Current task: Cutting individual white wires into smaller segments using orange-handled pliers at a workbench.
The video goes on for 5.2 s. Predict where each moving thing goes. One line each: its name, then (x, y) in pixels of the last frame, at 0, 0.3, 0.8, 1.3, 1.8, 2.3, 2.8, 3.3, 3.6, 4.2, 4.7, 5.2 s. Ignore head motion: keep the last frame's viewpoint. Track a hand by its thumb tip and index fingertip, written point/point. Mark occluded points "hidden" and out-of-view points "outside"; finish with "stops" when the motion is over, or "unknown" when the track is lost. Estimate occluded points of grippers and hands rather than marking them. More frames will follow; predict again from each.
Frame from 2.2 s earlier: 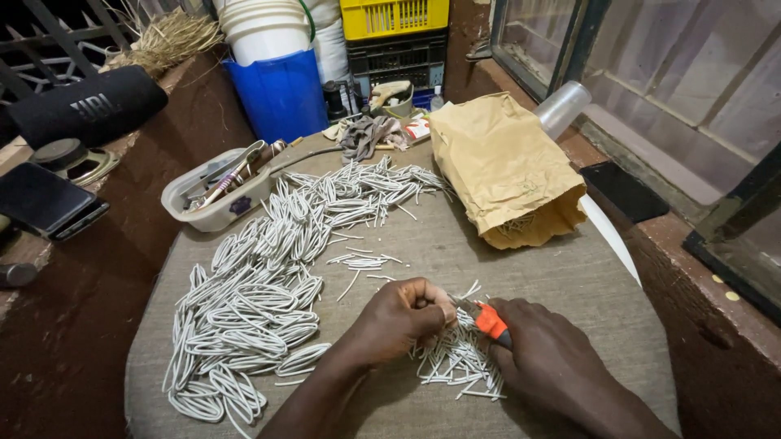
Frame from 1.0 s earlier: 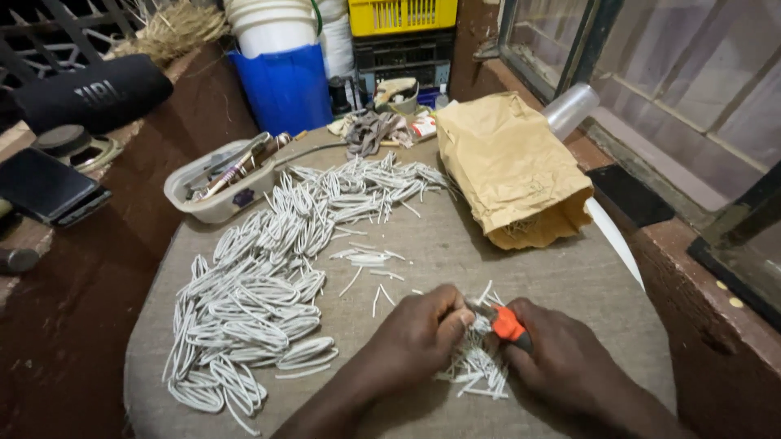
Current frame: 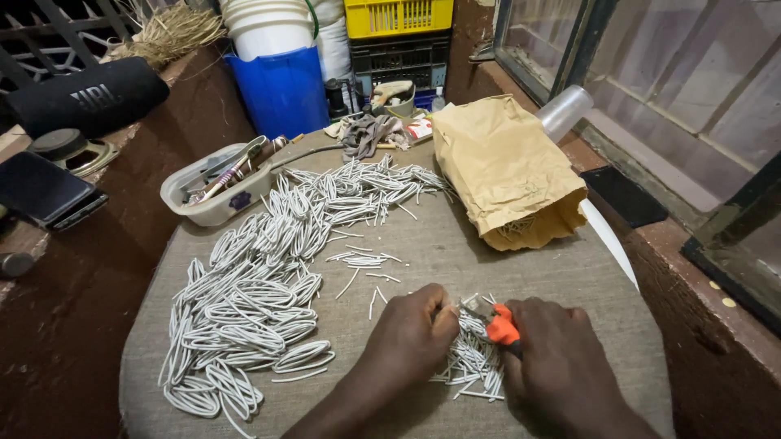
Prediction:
orange-handled cutting pliers: (499, 326) (517, 337) (512, 335) (505, 343) (503, 341) (505, 337) (491, 316) (489, 326) (494, 330) (504, 326) (508, 330) (508, 342)
short white wire piece: (467, 302) (484, 302) hidden hidden hidden hidden hidden hidden hidden hidden hidden hidden
short white wire piece: hidden hidden hidden hidden (368, 241) (376, 240) (464, 291) (469, 298) (474, 301) (477, 300) (477, 310) hidden
left hand: (451, 311)/(440, 330) (475, 320)/(476, 331) (418, 285)/(423, 317) (358, 259)/(365, 265) (369, 248)/(371, 234) (377, 243)/(381, 249) (445, 303)/(453, 288) (451, 311)/(469, 292) (449, 323)/(475, 295) (468, 322)/(457, 345) (469, 331)/(460, 347) (346, 266)/(360, 272)
right hand: (508, 350)/(503, 332) (502, 364)/(491, 361) (527, 366)/(516, 303) (528, 376)/(507, 303) (516, 375)/(503, 310) (519, 367)/(506, 306) (501, 342)/(496, 290) (482, 352)/(475, 323) (484, 358)/(476, 331) (492, 353)/(487, 331) (503, 344)/(505, 325) (521, 370)/(505, 315)

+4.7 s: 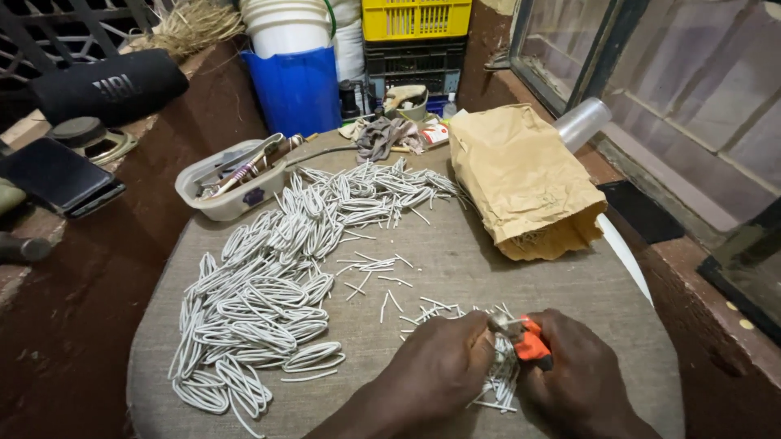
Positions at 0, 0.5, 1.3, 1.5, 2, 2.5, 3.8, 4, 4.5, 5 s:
orange-handled cutting pliers: (526, 339) (523, 351) (515, 333) (506, 332) (508, 341) (517, 327) (524, 339) (526, 336) (533, 354) (535, 364)
short white wire piece: hidden hidden (449, 272) (465, 288) (481, 295) (486, 293) (505, 310) (514, 311) hidden hidden
left hand: (490, 337)/(479, 352) (364, 265)/(377, 272) (436, 291)/(440, 290) (457, 305)/(456, 303) (473, 305)/(470, 311) (472, 313)/(475, 312) (489, 326)/(481, 353) (496, 323)/(479, 350) (474, 336)/(463, 348) (357, 275)/(363, 297)
right hand: (520, 352)/(522, 333) (536, 380)/(521, 323) (532, 360)/(523, 315) (514, 357)/(514, 312) (530, 369)/(517, 318) (528, 355)/(525, 304) (511, 358)/(507, 341) (534, 363)/(517, 329) (521, 379)/(509, 366) (559, 393)/(513, 335)

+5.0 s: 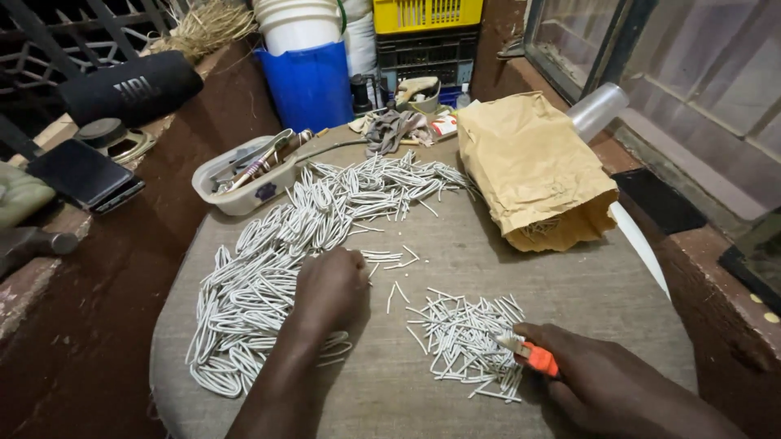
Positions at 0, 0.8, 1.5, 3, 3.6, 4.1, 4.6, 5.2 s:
orange-handled cutting pliers: (537, 357) (579, 321) (584, 322) (582, 324) (572, 325) (535, 319) (511, 312) (515, 321)
short white wire piece: hidden hidden hidden hidden (418, 277) (460, 275) (471, 287) (484, 299)
left hand: (356, 270)/(363, 292) (393, 264)/(395, 266) (365, 278)/(388, 305) (390, 263)/(394, 278) (399, 277)/(402, 288) (445, 291)/(455, 283) (459, 303)/(464, 295) (472, 316)/(469, 323)
right hand: (561, 386)/(516, 328) (561, 336)/(551, 321) (569, 339)/(562, 331) (563, 342)/(561, 320) (552, 348)/(549, 323) (537, 346)/(526, 306) (523, 342)/(517, 293) (521, 358)/(509, 304)

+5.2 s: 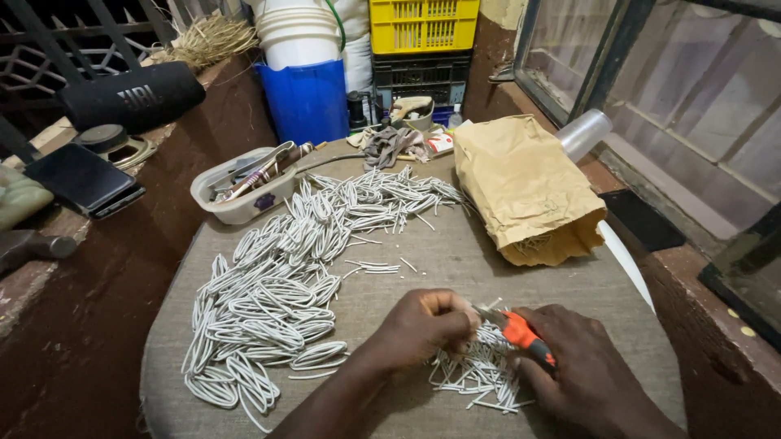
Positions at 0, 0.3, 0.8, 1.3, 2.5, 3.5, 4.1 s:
orange-handled cutting pliers: (515, 329) (526, 337) (535, 341) (525, 353) (501, 320) (531, 336) (526, 357)
short white wire piece: (488, 306) (499, 312) (508, 312) hidden hidden hidden hidden
short white wire piece: hidden hidden hidden hidden (472, 288) (502, 305) hidden
left hand: (476, 322)/(473, 328) (489, 326)/(481, 335) (488, 333)/(483, 341) (351, 276)/(373, 288) (452, 307)/(458, 302) (466, 326)/(462, 338) (343, 283)/(368, 291)
right hand: (521, 365)/(509, 312) (513, 370)/(511, 319) (519, 366)/(531, 373) (535, 384)/(516, 335) (512, 351)/(496, 314) (538, 369)/(520, 322) (531, 382)/(513, 351)

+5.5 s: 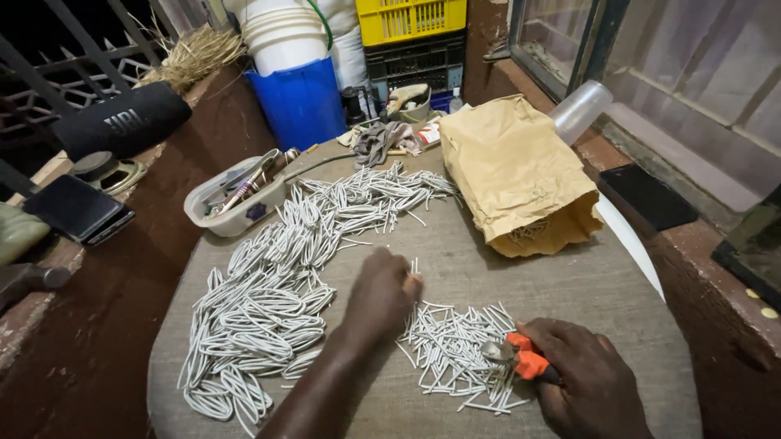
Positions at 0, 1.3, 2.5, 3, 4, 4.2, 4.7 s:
orange-handled cutting pliers: (525, 357) (524, 360) (499, 314) (512, 335) (515, 341) (516, 348) (521, 360)
short white wire piece: hidden hidden (469, 282) (483, 297) hidden hidden hidden
left hand: (418, 277)/(411, 287) (394, 229)/(396, 235) (452, 300)/(451, 309) (462, 314)/(462, 316) (400, 278)/(406, 288) (342, 263)/(352, 245) (374, 261)/(378, 259)
right hand: (532, 372)/(523, 329) (541, 381)/(524, 329) (512, 340)/(497, 326) (496, 368)/(498, 351) (516, 368)/(511, 323) (514, 376)/(514, 319) (521, 389)/(511, 339)

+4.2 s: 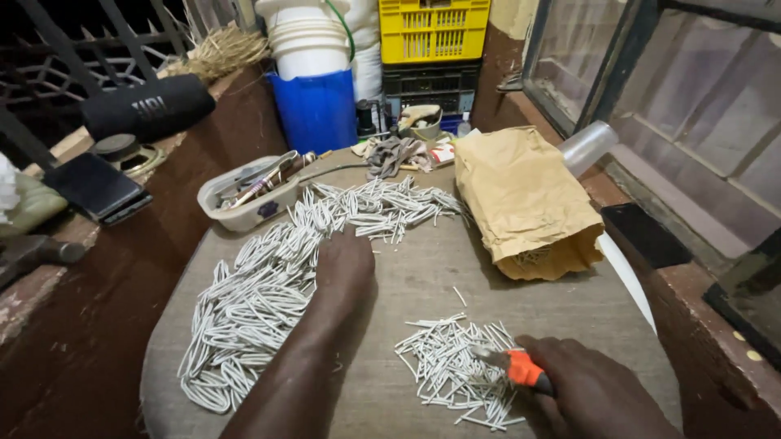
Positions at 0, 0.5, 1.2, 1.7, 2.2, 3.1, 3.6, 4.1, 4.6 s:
orange-handled cutting pliers: (521, 368) (525, 380) (539, 344) (511, 338) (543, 354) (521, 352) (516, 354) (499, 334) (504, 341)
short white wire piece: hidden (406, 275) (462, 294) (487, 311) (519, 322) hidden hidden hidden hidden
short white wire piece: hidden hidden hidden (397, 303) (397, 303) (404, 306) (440, 296) (465, 306) (482, 316)
left hand: (354, 269)/(364, 253) (388, 270)/(391, 268) (447, 310)/(453, 312) (465, 327)/(465, 330) (514, 344)/(501, 346) (403, 289)/(411, 296) (427, 307)/(431, 314) (452, 320)/(453, 321) (465, 329)/(461, 330)
right hand: (518, 396)/(521, 340) (525, 409)/(517, 359) (535, 372)/(528, 358) (509, 362)/(510, 342) (527, 369)/(525, 346) (528, 378)/(515, 341) (529, 381)/(526, 323) (505, 362)/(508, 309) (506, 365)/(505, 345)

